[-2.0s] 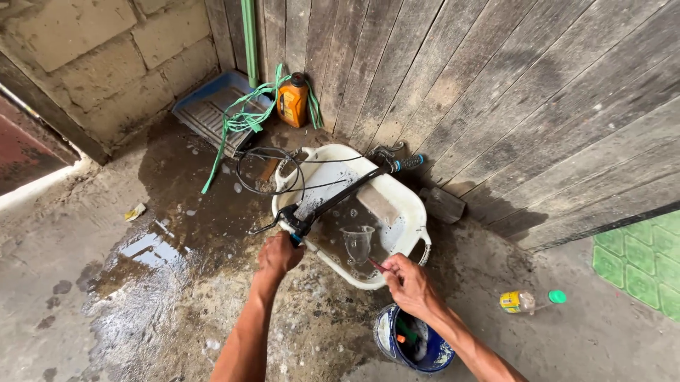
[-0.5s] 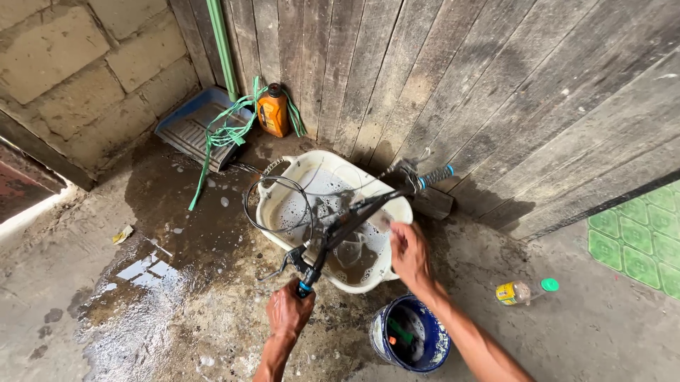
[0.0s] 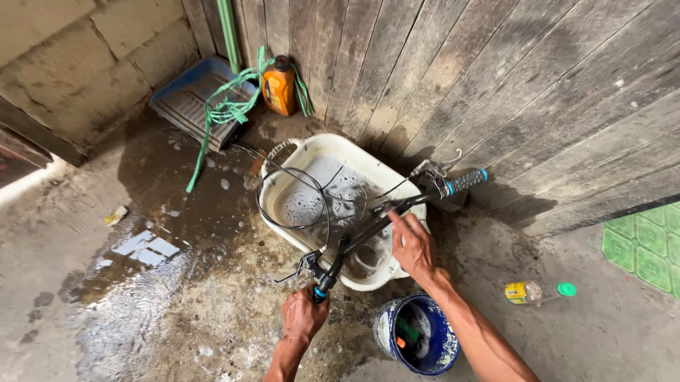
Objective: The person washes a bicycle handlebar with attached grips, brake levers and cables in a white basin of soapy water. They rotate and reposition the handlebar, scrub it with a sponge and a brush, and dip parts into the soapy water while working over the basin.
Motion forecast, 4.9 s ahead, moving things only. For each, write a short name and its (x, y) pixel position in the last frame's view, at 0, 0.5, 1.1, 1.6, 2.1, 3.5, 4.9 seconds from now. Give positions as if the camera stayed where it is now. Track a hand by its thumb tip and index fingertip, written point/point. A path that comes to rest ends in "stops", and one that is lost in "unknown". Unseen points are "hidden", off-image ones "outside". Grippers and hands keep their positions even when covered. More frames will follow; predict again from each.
left hand: (321, 296)/(318, 294) (328, 299)/(325, 295) (330, 296)/(325, 294) (326, 298)/(322, 297) (326, 299)/(325, 298) (330, 301)/(328, 294) (334, 306)/(329, 296)
right hand: (396, 226)/(392, 209) (381, 243)/(371, 231) (412, 222)/(404, 208) (408, 221)/(402, 208) (408, 227)/(400, 207) (358, 282)/(346, 263) (357, 275)/(344, 254)

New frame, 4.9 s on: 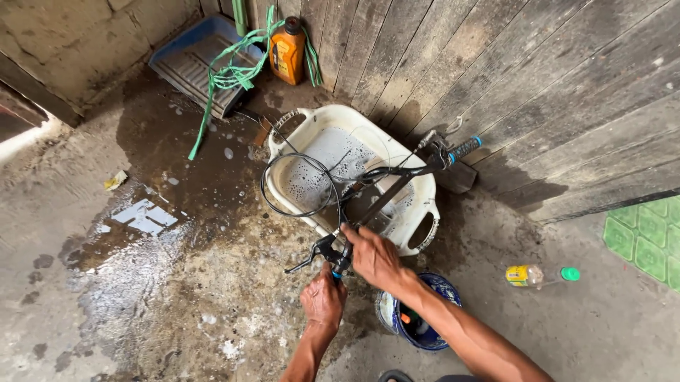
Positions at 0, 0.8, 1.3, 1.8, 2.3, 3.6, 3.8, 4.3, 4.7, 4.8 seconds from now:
left hand: (335, 280)/(330, 271) (335, 282)/(330, 271) (335, 280)/(331, 269) (337, 279)/(334, 265) (342, 279)/(335, 268) (325, 276)/(322, 268) (327, 272)/(322, 272) (358, 260)/(350, 250) (346, 252)/(360, 219) (347, 253)/(360, 220)
right hand: (359, 251)/(347, 231) (359, 255)/(352, 247) (359, 252)/(343, 234) (357, 250)/(349, 237) (354, 252)/(338, 236) (419, 203)/(414, 177) (431, 201)/(432, 175) (428, 205)/(425, 179) stops

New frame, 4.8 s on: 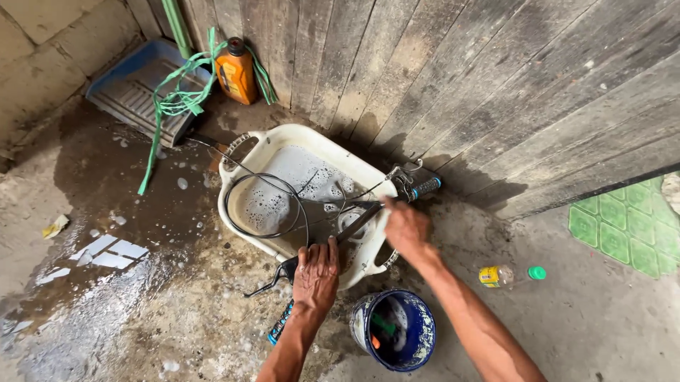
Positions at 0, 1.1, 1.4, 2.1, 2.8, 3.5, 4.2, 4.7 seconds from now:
black bicycle handlebar with grips, levers and cables: (355, 226) (356, 227) (355, 227) (353, 229) (355, 227) (319, 209) (324, 205) (327, 204)
clear plastic measuring cup: (352, 222) (352, 222) (352, 222) (352, 222) (352, 222) (343, 226) (316, 238) (331, 222)
left hand: (319, 273)/(329, 237) (322, 273)/(334, 233) (323, 276)/(332, 236) (321, 276)/(332, 236) (326, 277)/(329, 238) (293, 262)/(279, 236) (289, 268)/(292, 230) (295, 261)/(301, 225)
right hand: (398, 212)/(391, 193) (413, 222)/(404, 196) (405, 216)/(395, 195) (381, 220)/(364, 203) (360, 249)/(347, 234) (348, 250)/(345, 232) (343, 240)/(327, 233) (337, 240)/(341, 236)

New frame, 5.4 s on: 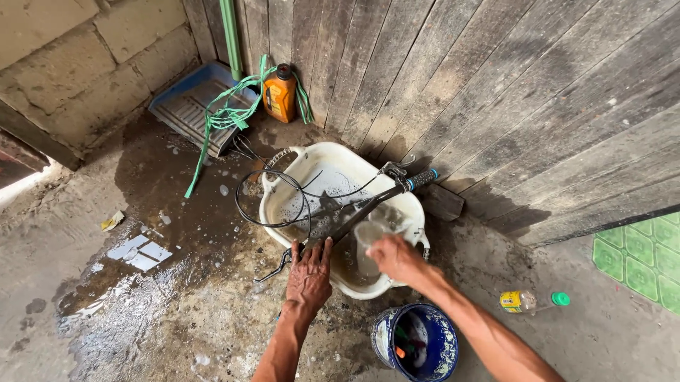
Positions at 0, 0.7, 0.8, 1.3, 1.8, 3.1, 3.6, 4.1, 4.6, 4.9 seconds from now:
clear plastic measuring cup: (370, 235) (373, 222) (372, 224) (369, 227) (346, 263) (372, 244) stops
left hand: (319, 277)/(327, 239) (319, 279)/(328, 238) (321, 275)/(329, 236) (316, 276)/(324, 240) (319, 281)/(305, 278) (321, 282)/(298, 270) (308, 282)/(300, 287) (315, 290)/(303, 301) (316, 283)/(316, 285) (312, 286)/(311, 284)
right hand: (376, 251)/(375, 257) (404, 221)/(396, 214) (404, 214)/(395, 208) (377, 243)/(376, 228) (369, 262)/(359, 264) (349, 285)/(350, 272) (326, 246)/(327, 235) (320, 235)/(330, 246) (323, 235)/(328, 243) (324, 235)/(325, 237)

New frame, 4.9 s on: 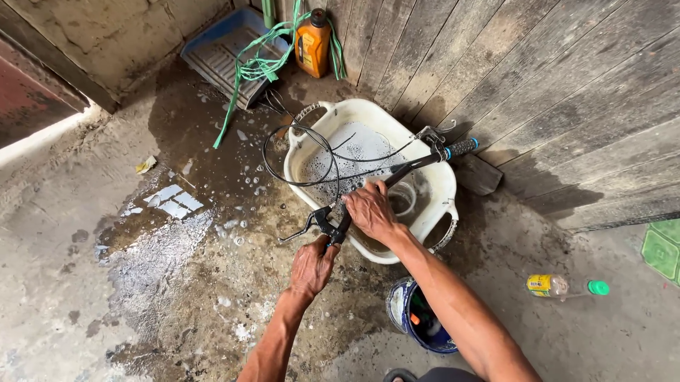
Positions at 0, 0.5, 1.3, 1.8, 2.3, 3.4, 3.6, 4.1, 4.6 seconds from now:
left hand: (331, 246)/(330, 245) (317, 239)/(335, 244) (350, 241)/(337, 233) (353, 242)/(332, 231) (354, 244)/(333, 231) (356, 244)/(342, 236) (351, 246)/(342, 239) (347, 254)/(340, 253) (346, 266)/(333, 270)
right hand: (348, 197)/(349, 200) (351, 198)/(353, 203) (372, 231)/(371, 234) (367, 212)/(361, 219) (364, 239)/(343, 228) (360, 241)/(347, 220) (363, 242)/(359, 216) (362, 244)/(360, 233) (357, 243)/(359, 235)

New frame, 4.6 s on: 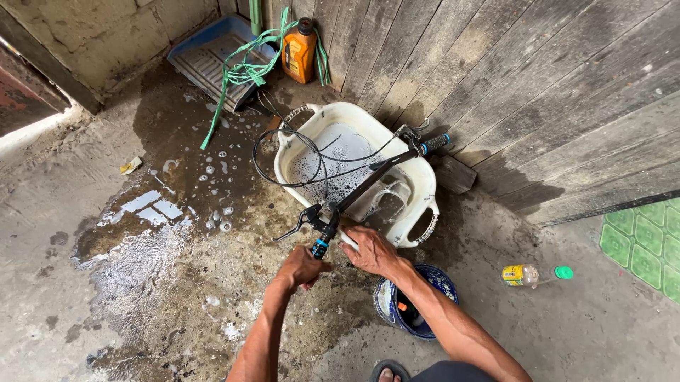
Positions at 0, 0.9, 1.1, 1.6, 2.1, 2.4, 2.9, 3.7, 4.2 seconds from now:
orange toothbrush: (402, 307) (402, 307) (402, 307) (402, 307) (429, 299) (344, 268) (319, 256) (328, 258) (323, 272)
left hand: (333, 265)/(321, 269) (296, 254)/(304, 258) (297, 264)/(303, 256) (334, 259)/(320, 260) (302, 244)/(323, 263) (305, 248)/(318, 259) (309, 251)/(324, 261) (291, 236)/(324, 256) (289, 240)/(317, 248)
right hand: (344, 242)/(345, 235) (412, 307)/(408, 291) (413, 300)/(413, 292) (415, 296)/(405, 289) (457, 318)/(439, 302) (367, 284)/(356, 272) (352, 280)/(341, 262) (356, 274)/(343, 252) (357, 281)/(339, 264)

